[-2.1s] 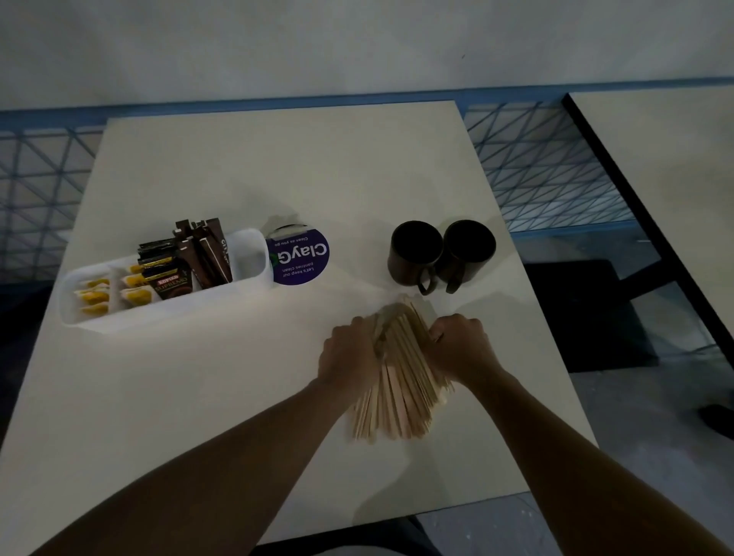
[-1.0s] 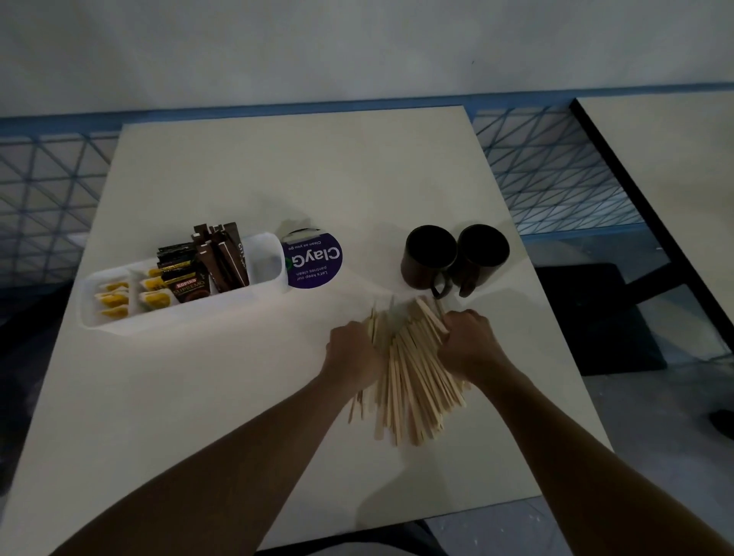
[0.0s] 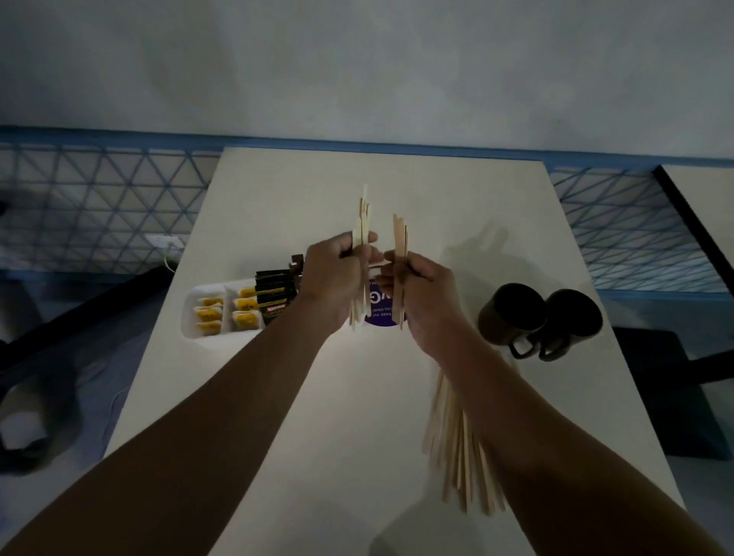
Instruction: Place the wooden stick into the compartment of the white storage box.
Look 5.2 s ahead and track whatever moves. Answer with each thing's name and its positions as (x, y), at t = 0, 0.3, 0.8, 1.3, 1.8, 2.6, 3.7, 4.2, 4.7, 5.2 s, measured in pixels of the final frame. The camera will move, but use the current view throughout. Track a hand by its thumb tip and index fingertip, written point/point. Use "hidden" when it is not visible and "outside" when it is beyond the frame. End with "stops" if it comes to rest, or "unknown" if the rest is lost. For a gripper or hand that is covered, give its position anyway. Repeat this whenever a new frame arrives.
bunch of wooden stir sticks: (361, 259) (344, 244) (343, 265) (355, 278) hidden hidden hidden hidden hidden hidden
bunch of wooden stir sticks: (400, 271) (372, 247) (356, 272) (361, 281) hidden hidden hidden hidden hidden hidden
bunch of wooden stir sticks: hidden hidden hidden hidden hidden hidden (454, 421) (455, 411) (450, 414) (438, 385)
bunch of wooden stir sticks: hidden hidden hidden hidden hidden hidden (531, 431) (537, 412) (493, 407) (470, 386)
left hand: (361, 251)/(375, 240) (344, 239)/(351, 224) (344, 258)/(353, 252) (351, 250)/(348, 239) (435, 346)/(425, 338) (506, 417)/(461, 384) (469, 405)/(464, 407) (454, 401)/(455, 401) (444, 398)/(458, 397) (434, 373)/(448, 365)
right hand: (402, 278)/(383, 265) (372, 255)/(358, 242) (355, 267)/(341, 267) (383, 270)/(374, 248) (464, 340)/(458, 331) (502, 406)/(516, 416) (531, 408)/(518, 423) (538, 413)/(521, 419) (479, 397)/(474, 412) (446, 381)/(439, 385)

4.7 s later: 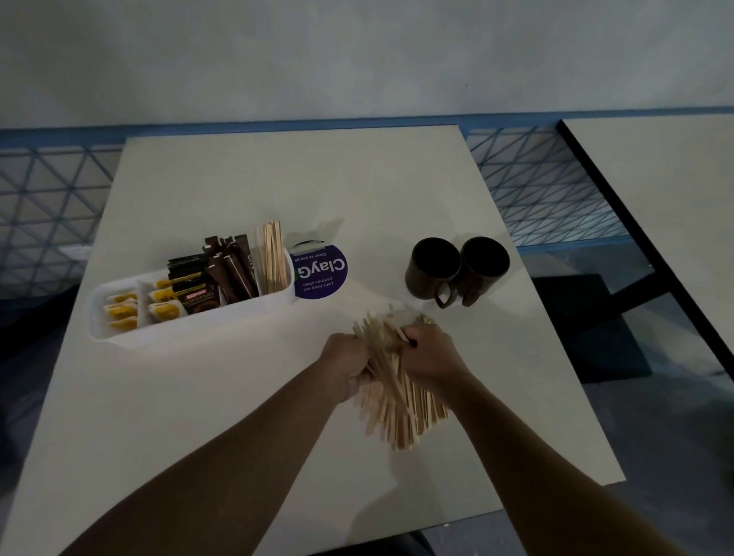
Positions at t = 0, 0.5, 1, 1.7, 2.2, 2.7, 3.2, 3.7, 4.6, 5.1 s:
bunch of wooden stir sticks: (382, 367) (366, 343) (304, 288) (243, 209) (257, 250) hidden hidden hidden hidden hidden
bunch of wooden stir sticks: (419, 353) (394, 337) (352, 296) (283, 215) (278, 241) hidden hidden hidden hidden hidden
left hand: (375, 354)/(387, 350) (363, 332)/(373, 322) (301, 270)/(314, 254) (241, 173)/(254, 185) (259, 224)/(269, 228) (253, 207)/(249, 193) (325, 261)/(326, 255) (396, 345)/(380, 343) (403, 351)/(400, 348) (402, 368)/(387, 355)
right hand: (406, 347)/(403, 361) (373, 337)/(365, 341) (335, 285)/(324, 290) (283, 220)/(263, 207) (276, 238)/(263, 236) (284, 249)/(287, 218) (351, 279)/(352, 267) (440, 345)/(441, 341) (432, 353)/(440, 361) (435, 353)/(442, 361)

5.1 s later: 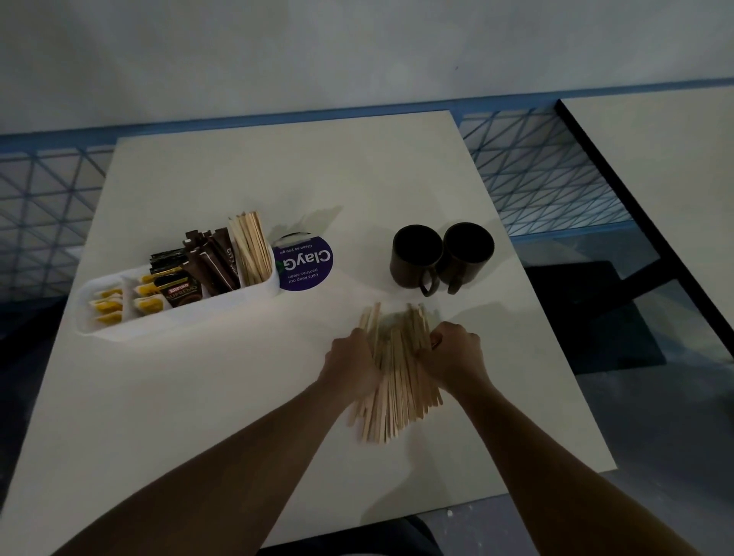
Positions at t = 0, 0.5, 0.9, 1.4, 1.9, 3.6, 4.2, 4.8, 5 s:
bunch of wooden stir sticks: (369, 361) (373, 367) (370, 368) (353, 353) (318, 301) (236, 239) hidden hidden hidden
bunch of wooden stir sticks: hidden (423, 362) (428, 363) (429, 342) (374, 298) (253, 240) hidden hidden hidden
left hand: (385, 358)/(371, 344) (392, 357)/(375, 343) (370, 352)/(369, 354) (356, 336)/(359, 342) (325, 276)/(336, 281) (222, 202)/(220, 192) (267, 218)/(268, 211) (375, 344)/(367, 351) (399, 362)/(369, 338)
right hand: (419, 342)/(426, 350) (421, 350)/(425, 357) (429, 354)/(427, 364) (434, 344)/(424, 354) (371, 304)/(358, 302) (265, 240)/(252, 228) (325, 260)/(322, 245) (420, 339)/(424, 350) (414, 344)/(424, 363)

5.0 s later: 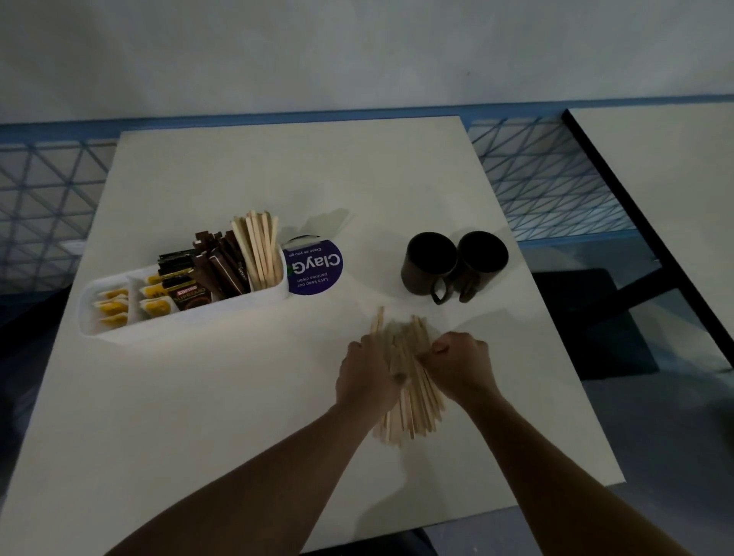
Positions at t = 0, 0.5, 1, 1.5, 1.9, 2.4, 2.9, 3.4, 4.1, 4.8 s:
bunch of wooden stir sticks: hidden (385, 371) (379, 373) (374, 369) (357, 354) (335, 328) (284, 262) (231, 212) (242, 245) hidden
bunch of wooden stir sticks: hidden (421, 371) (422, 373) (425, 369) (428, 357) (401, 318) (324, 257) (281, 211) (267, 235) hidden
left hand: (411, 370)/(380, 345) (407, 364)/(383, 347) (383, 353)/(382, 364) (375, 355)/(379, 363) (365, 343)/(370, 344) (339, 315)/(351, 310) (287, 246)/(304, 250) (227, 200)/(242, 188) (243, 236)/(255, 237) (226, 225)/(213, 207)
right hand: (426, 353)/(437, 372) (419, 361)/(430, 373) (418, 356)/(428, 370) (419, 354)/(425, 366) (420, 345)/(422, 359) (396, 315)/(383, 309) (323, 263)/(304, 251) (280, 220)/(264, 202) (265, 244)/(252, 241) (264, 245)/(283, 232)

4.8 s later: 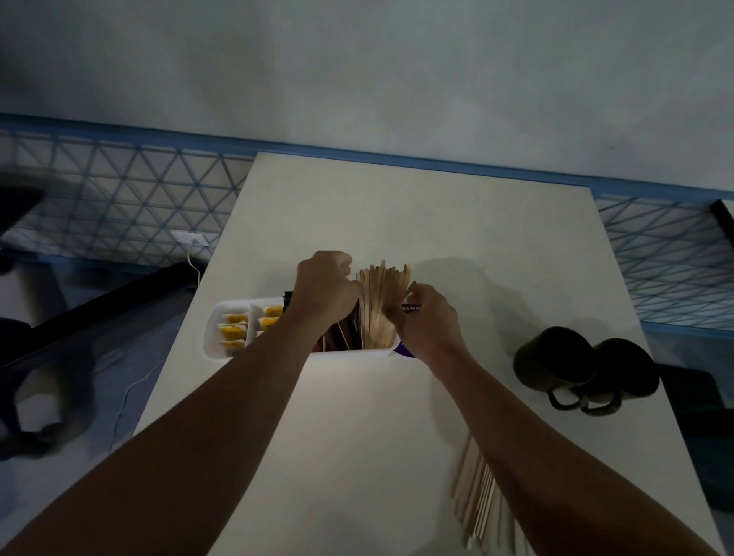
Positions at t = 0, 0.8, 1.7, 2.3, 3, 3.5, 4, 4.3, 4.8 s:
bunch of wooden stir sticks: hidden hidden hidden (487, 476) (475, 471) (467, 462) (463, 456) (457, 453) (457, 456)
bunch of wooden stir sticks: hidden hidden hidden (523, 491) (516, 495) (534, 494) stops
left hand: (360, 281)/(347, 257) (367, 283)/(375, 267) (458, 352)/(457, 337) (491, 452)/(473, 430) (484, 464)/(475, 437) (493, 474)/(462, 425) (467, 452)/(459, 427) (471, 452)/(457, 430) (478, 455)/(460, 432)
right hand: (387, 305)/(404, 292) (384, 310)/(378, 269) (461, 372)/(464, 347) (522, 466)/(535, 472) (511, 474)/(532, 481) (514, 474)/(542, 478) (533, 479)/(542, 476) (524, 479)/(540, 480) (519, 475)/(530, 476)

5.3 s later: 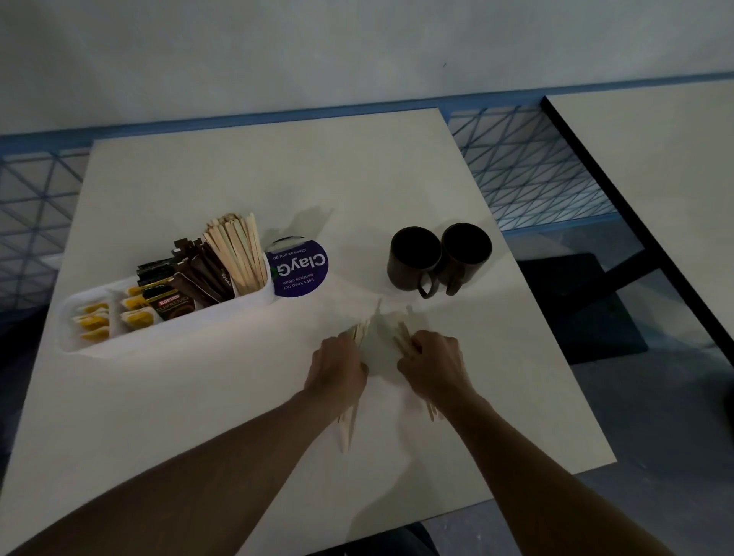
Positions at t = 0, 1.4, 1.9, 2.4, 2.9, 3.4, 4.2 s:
bunch of wooden stir sticks: (350, 373) (328, 369) (327, 365) (329, 368) (328, 369) (329, 355) (290, 328)
bunch of wooden stir sticks: (419, 368) (419, 371) (419, 366) (419, 369) (417, 371) (409, 365) (352, 321)
left hand: (359, 358)/(353, 346) (338, 374)/(328, 360) (338, 376)/(324, 361) (337, 376)/(326, 366) (339, 375)/(329, 364) (340, 358)/(338, 367) (302, 318)/(313, 322)
right hand: (409, 361)/(413, 362) (416, 359)/(418, 359) (404, 373)/(413, 362) (405, 377)/(407, 369) (406, 369)/(411, 358) (398, 361)/(406, 361) (348, 311)/(333, 313)

